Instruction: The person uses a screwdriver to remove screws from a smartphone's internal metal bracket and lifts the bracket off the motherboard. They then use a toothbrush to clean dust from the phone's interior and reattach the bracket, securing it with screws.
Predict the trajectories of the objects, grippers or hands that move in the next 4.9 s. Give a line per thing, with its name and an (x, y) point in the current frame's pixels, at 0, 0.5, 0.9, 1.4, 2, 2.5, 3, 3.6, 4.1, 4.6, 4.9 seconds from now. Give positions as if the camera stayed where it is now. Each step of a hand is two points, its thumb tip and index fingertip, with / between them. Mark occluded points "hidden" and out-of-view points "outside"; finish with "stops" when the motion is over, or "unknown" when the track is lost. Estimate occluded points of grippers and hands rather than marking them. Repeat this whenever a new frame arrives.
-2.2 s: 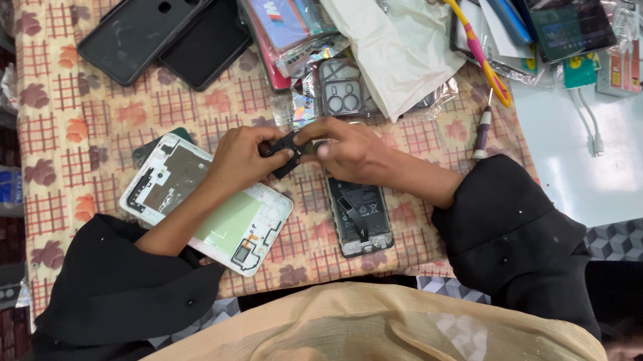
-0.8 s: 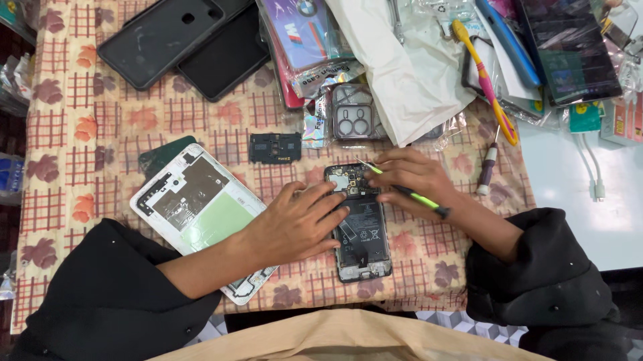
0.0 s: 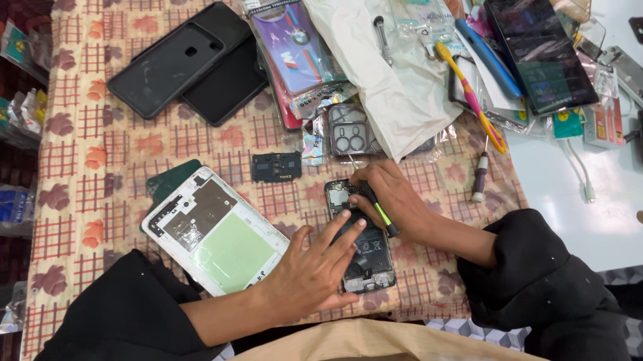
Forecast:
black and green screwdriver: (376, 204) (379, 206) (382, 198) (459, 185) (468, 188) (435, 191) (430, 185) (344, 119) (303, 145) (301, 160) (296, 165)
black motherboard cover bracket: (276, 166) (276, 166) (276, 166) (276, 166) (272, 180) (275, 179) (276, 178) (271, 157) stops
small phone motherboard: (348, 195) (349, 195) (347, 195) (418, 176) (407, 190) stops
left hand: (355, 300)/(341, 247) (358, 297)/(346, 247) (357, 296)/(347, 246) (354, 296)/(345, 243) (281, 200)/(281, 157) (279, 193)/(275, 173) (281, 192)/(278, 172) (273, 160)/(271, 147) (270, 154)/(268, 151) stops
right hand: (353, 197)/(358, 179) (367, 193)/(358, 179) (358, 190)/(364, 177) (419, 179)/(439, 153) (442, 172)/(457, 159) (407, 174)/(417, 161) (393, 188)/(395, 174) (328, 135)/(338, 86) (293, 157)/(311, 113) (289, 168)/(300, 143) (286, 174)/(293, 151)

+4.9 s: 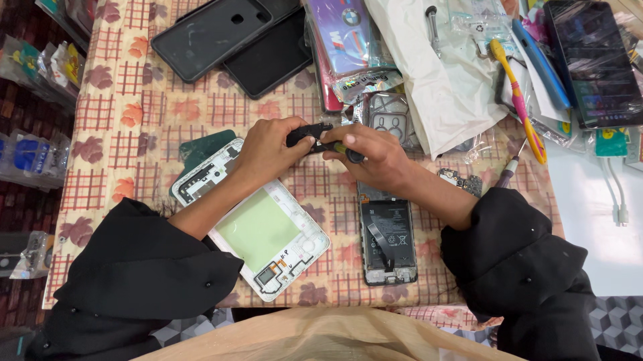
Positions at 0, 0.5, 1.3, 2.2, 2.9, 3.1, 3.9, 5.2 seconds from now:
black and green screwdriver: (341, 148) (337, 137) (322, 171) (336, 139) (314, 188) (323, 178) (430, 170) (451, 194)
black motherboard cover bracket: (309, 137) (306, 140) (308, 139) (306, 143) (306, 139) (305, 141) (320, 151) (308, 126)
left hand: (312, 139)/(307, 136) (311, 142)/(305, 139) (309, 147)/(304, 141) (309, 146)/(306, 139) (308, 143)/(303, 140) (309, 144)/(305, 139) (308, 154)/(313, 150) (338, 173)/(340, 151)
right hand: (325, 157)/(345, 132) (329, 146)/(349, 129) (326, 175)/(323, 178) (328, 151)/(344, 137) (323, 176)/(317, 216) (321, 180)/(325, 194) (414, 176)/(461, 163) (425, 203)/(410, 180)

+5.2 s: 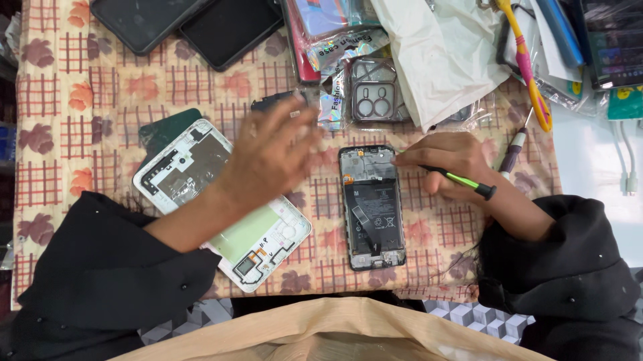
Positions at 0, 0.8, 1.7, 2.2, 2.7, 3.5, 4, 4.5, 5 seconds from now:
black and green screwdriver: (450, 176) (498, 157) (421, 161) (424, 160) (416, 168) (415, 184) (410, 192) (410, 190) (415, 165)
small phone motherboard: hidden (453, 145) (368, 148) stops
left hand: (322, 155)/(323, 131) (352, 246)/(356, 227) (355, 255)/(363, 232) (355, 252)/(362, 230) (355, 264)/(358, 229) (349, 216)/(354, 168) (349, 218)/(350, 171) (349, 216)/(347, 167) (349, 215)/(346, 158)
right hand: (421, 189)/(404, 160) (468, 168)/(477, 129) (387, 169)/(405, 135) (389, 169)/(406, 135) (388, 167)/(390, 147) (400, 177)/(395, 169) (399, 183)/(390, 180) (382, 187)/(389, 173) (388, 165)/(400, 139)

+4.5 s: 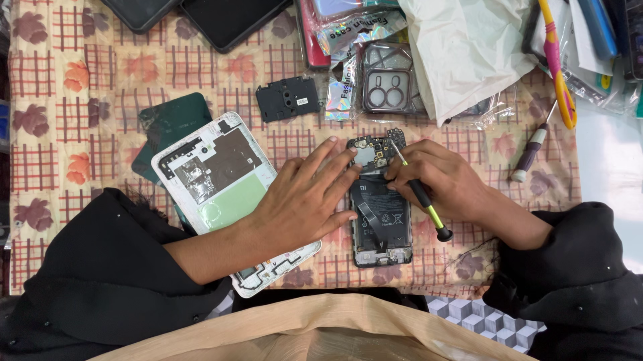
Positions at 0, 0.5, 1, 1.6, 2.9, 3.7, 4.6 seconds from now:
black and green screwdriver: (422, 196) (429, 168) (430, 176) (424, 178) (418, 181) (417, 215) (421, 211)
left hand: (353, 219)/(353, 166) (353, 218)/(353, 158) (351, 216)/(355, 158) (349, 209)/(352, 156) (349, 213)/(349, 172) (349, 224)/(358, 176) (344, 202)/(347, 169)
right hand: (391, 189)/(400, 176) (399, 166)/(414, 139) (405, 160)/(422, 144) (402, 156)/(417, 147) (418, 156)/(411, 150) (407, 197)/(405, 191) (409, 208)/(402, 187)

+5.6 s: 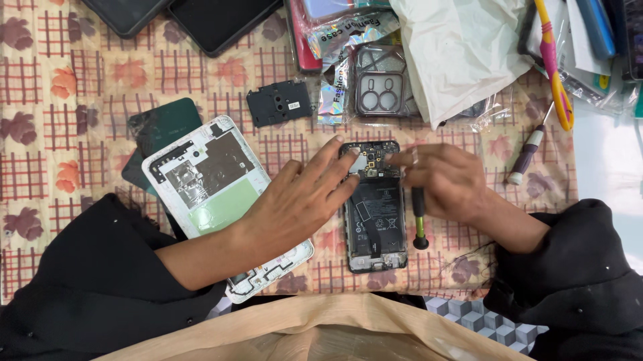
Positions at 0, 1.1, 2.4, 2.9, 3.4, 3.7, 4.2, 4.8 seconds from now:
black and green screwdriver: (418, 206) (478, 152) (456, 114) (449, 138) (442, 149) (440, 145) (442, 155) (439, 161)
black motherboard cover bracket: (278, 103) (278, 103) (365, 167) (364, 165) stops
left hand: (324, 191)/(347, 172) (333, 171)/(340, 151) (366, 191)/(366, 144) (364, 187)/(370, 149) (362, 182)/(363, 152) (363, 181)/(368, 150) (366, 180)/(365, 147) (369, 181)/(368, 148)
right hand: (406, 172)/(409, 178) (446, 176)/(425, 163) (440, 128)/(474, 80) (424, 151)/(502, 108) (412, 161)/(480, 127) (421, 159)/(474, 124) (415, 160)/(486, 144) (414, 166)/(475, 158)

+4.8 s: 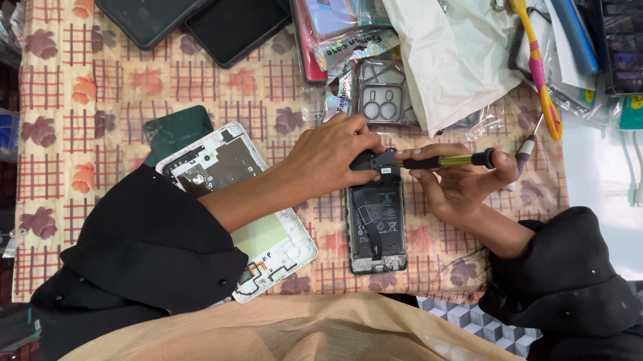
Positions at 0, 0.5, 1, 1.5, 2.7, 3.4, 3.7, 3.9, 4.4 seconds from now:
black and green screwdriver: (442, 161) (410, 154) (405, 167) (421, 170) (438, 152) (435, 149) (424, 165) (423, 176) (419, 157)
left hand: (376, 183)/(375, 152) (376, 181)/(375, 153) (377, 180)/(377, 152) (369, 185)/(377, 153) (363, 183)/(368, 147) (360, 184)/(368, 151) (368, 186)/(368, 152) (373, 197)/(367, 151) (373, 195)/(370, 153)
right hand: (419, 168)/(476, 156) (400, 163)/(430, 142) (400, 169)/(424, 163) (393, 174)/(449, 162) (420, 172)/(468, 148) (416, 167)/(468, 143) (404, 175)/(453, 157) (415, 171)/(411, 169) (393, 163)/(441, 145)

